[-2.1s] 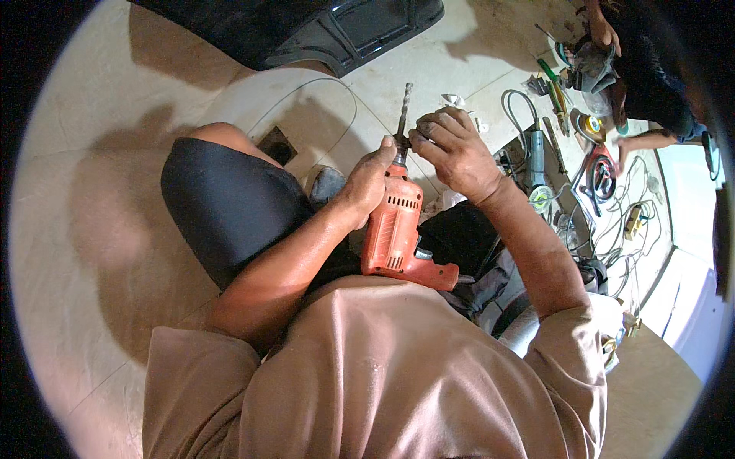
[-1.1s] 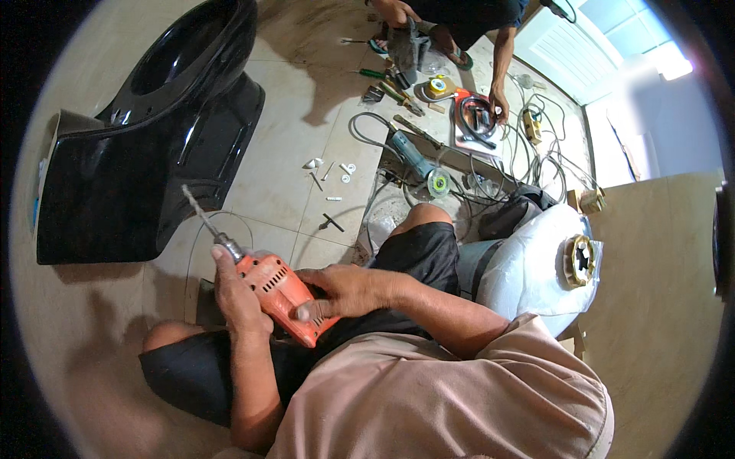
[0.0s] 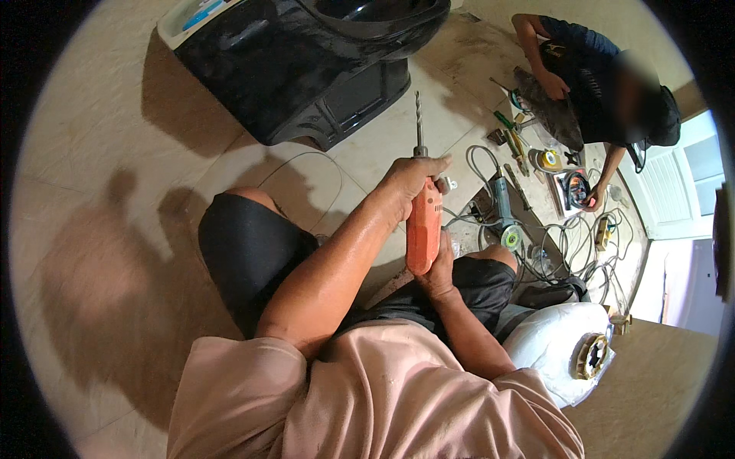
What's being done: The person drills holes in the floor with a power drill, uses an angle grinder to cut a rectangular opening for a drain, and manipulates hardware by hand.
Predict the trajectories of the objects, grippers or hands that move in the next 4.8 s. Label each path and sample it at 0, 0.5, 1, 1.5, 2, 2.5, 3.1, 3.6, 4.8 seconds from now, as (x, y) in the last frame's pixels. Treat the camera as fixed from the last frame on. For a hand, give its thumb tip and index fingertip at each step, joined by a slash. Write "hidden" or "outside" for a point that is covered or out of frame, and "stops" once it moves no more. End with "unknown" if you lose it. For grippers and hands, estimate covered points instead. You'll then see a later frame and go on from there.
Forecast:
orange power drill: (424, 220) (425, 229) (448, 226) (471, 256) (429, 224) (392, 213) stops
long steel drill bit: (419, 118) (422, 131) (396, 98) (448, 156) (469, 143) stops
left hand: (448, 161)/(443, 171) (449, 174)/(443, 181) (409, 119)/(417, 125) (450, 162)/(451, 169) (372, 168)/(363, 170) (312, 204)/(315, 207) (300, 239)/(299, 253) (286, 251)/(283, 260) (270, 263)/(270, 268)
right hand: (411, 251)/(425, 232) (414, 253)/(424, 238) (423, 265)/(429, 253) (438, 278)/(446, 271) (413, 250)/(417, 247) (387, 237)/(385, 234) (459, 214)/(464, 217) (460, 194)/(462, 195) (462, 181)/(481, 164)

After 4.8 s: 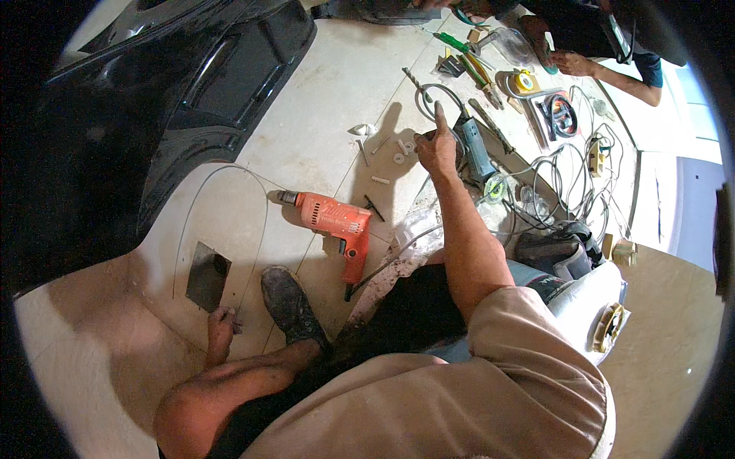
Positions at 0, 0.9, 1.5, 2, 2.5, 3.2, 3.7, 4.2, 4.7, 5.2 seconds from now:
white plastic wall plug: (380, 180) (378, 179) (467, 118) (469, 123) (477, 119) (475, 120) (467, 124) (460, 128) (463, 121) (464, 121)
left hand: (233, 309)/(235, 311) (229, 305)/(232, 311) (223, 304)/(225, 309) (226, 304)/(228, 309) (232, 299)/(233, 303) (213, 302)/(214, 311) (222, 302)/(222, 306) (223, 302)/(223, 308) (222, 302)/(221, 306) (209, 317)/(209, 318)
right hand: (419, 137)/(438, 107) (386, 177)/(396, 170) (474, 112)/(467, 107) (474, 112)/(470, 112) (484, 110)/(474, 100) (481, 105)/(472, 99) (470, 110)/(468, 102) (463, 108)/(461, 105) (465, 112)/(458, 106) (468, 106)/(465, 104)

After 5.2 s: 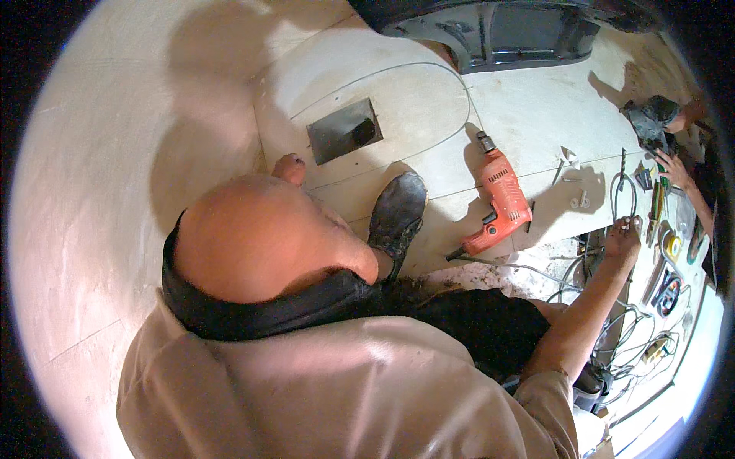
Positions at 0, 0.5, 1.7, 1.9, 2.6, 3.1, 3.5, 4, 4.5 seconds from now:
white plastic wall plug: (627, 227) (625, 226) (623, 223) (618, 221) (625, 211) (624, 209) (623, 208) (621, 206) (615, 208)
left hand: (303, 162)/(300, 163) (307, 166)/(304, 166) (314, 166)/(308, 166) (315, 165)/(311, 169) (314, 162)/(310, 168) (322, 166)/(319, 165) (325, 172)/(320, 174) (315, 172)/(314, 177) (318, 171)/(314, 176)
right hand: (634, 220)/(633, 217) (631, 216)/(632, 215) (620, 217)/(619, 213) (626, 216)/(628, 210) (624, 209)/(629, 206) (612, 213)/(614, 211) (615, 213)/(618, 208) (619, 204)/(623, 201) (615, 204)/(616, 203)

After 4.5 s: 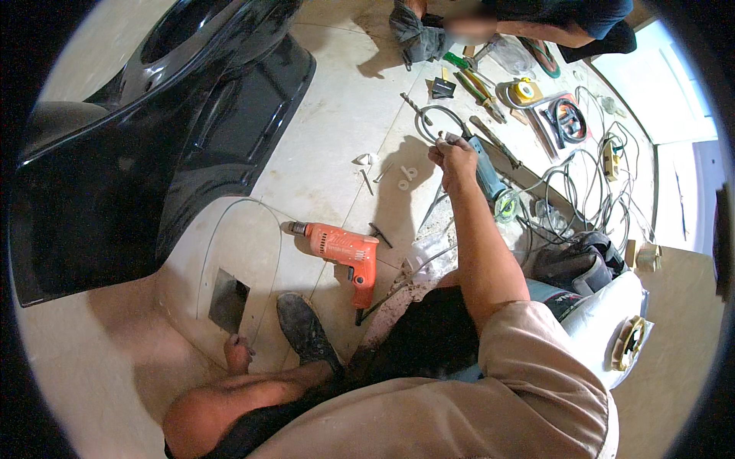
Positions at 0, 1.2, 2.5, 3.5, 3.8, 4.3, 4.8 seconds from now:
silver twist drill bit: hidden hidden hidden (423, 55) (417, 54) (400, 69) (396, 77)
left hand: (244, 337)/(246, 341) (241, 274)/(244, 282) (406, 46)/(387, 7) (417, 68)/(414, 67) (406, 61)/(403, 63) (383, 55)/(386, 53) (395, 58)/(401, 49)
right hand: (438, 139)/(440, 136) (427, 148)/(425, 142) (426, 157)/(426, 150) stops

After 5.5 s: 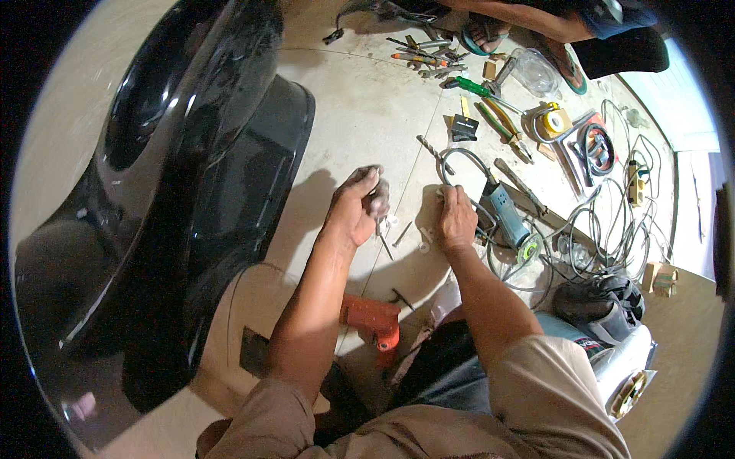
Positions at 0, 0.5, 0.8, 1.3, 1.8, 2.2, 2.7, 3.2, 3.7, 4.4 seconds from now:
orange power drill: (367, 316) (367, 316) (367, 316) (367, 316) (367, 316) (367, 316) (363, 310) (362, 319) (357, 330) (371, 388)
silver twist drill bit: (378, 212) (386, 270) (355, 309) (333, 310) (340, 302) (336, 306) (294, 299) (282, 289) (280, 293) (233, 306)
white plastic wall plug: hidden (406, 270) (444, 233) (436, 235) stops
left hand: (375, 170)/(382, 170) (377, 259)/(380, 244) (356, 273)/(365, 265) (311, 291)/(318, 287) (312, 285)/(320, 275) (311, 289)/(319, 282) (272, 301)/(274, 288) (257, 301)/(266, 285) (257, 302)/(264, 289) (221, 296)/(233, 282)
right hand: (448, 202)/(446, 191) (413, 238)/(406, 231) (441, 217)/(442, 208) (436, 227)/(436, 221) (462, 202)/(449, 206) (435, 203)/(433, 204) (373, 326)/(389, 298) (403, 327)/(392, 309) (401, 337)/(388, 317) (388, 397)/(396, 363)

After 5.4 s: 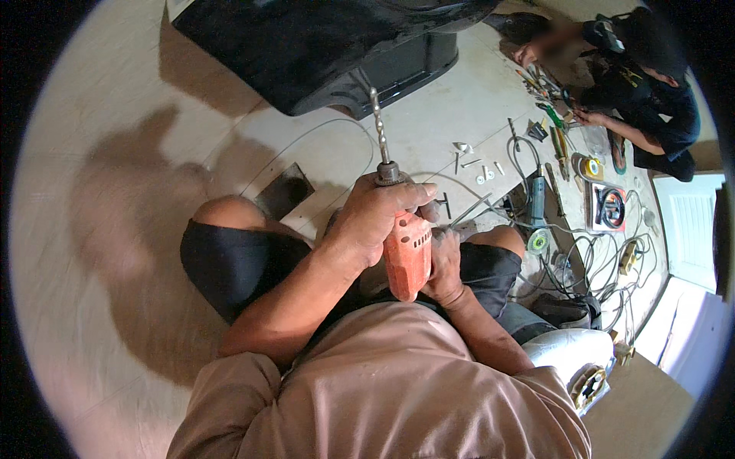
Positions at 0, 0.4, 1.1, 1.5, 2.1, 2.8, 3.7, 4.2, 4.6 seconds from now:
silver twist drill bit: (379, 124) (377, 127) (365, 131) (365, 130) (365, 130) (367, 130) (370, 130) (376, 129) (366, 128)
left hand: (427, 188)/(426, 200) (427, 192)/(421, 205) (420, 193)/(414, 200) (417, 189)/(413, 195) (416, 189)/(411, 197) (416, 190)/(411, 197) (420, 190)/(414, 198) (420, 191)/(414, 201) (418, 190)/(409, 196)

